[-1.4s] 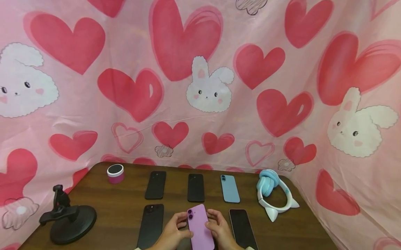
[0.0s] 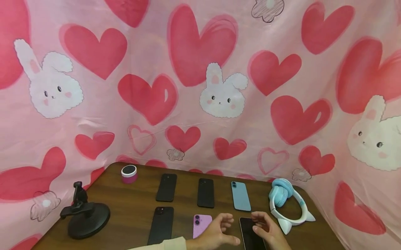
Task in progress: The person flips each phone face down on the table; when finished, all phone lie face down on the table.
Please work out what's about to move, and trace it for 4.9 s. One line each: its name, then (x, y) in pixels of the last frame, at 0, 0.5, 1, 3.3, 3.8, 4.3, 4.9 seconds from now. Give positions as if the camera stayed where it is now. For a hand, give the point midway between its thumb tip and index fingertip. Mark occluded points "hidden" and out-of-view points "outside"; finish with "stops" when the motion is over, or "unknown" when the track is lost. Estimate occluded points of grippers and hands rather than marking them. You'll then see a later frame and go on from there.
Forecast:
left hand: (237, 230) (248, 238) (247, 235) (254, 232) (255, 237) (252, 237) (250, 235)
right hand: (253, 222) (262, 226) (261, 226) unknown

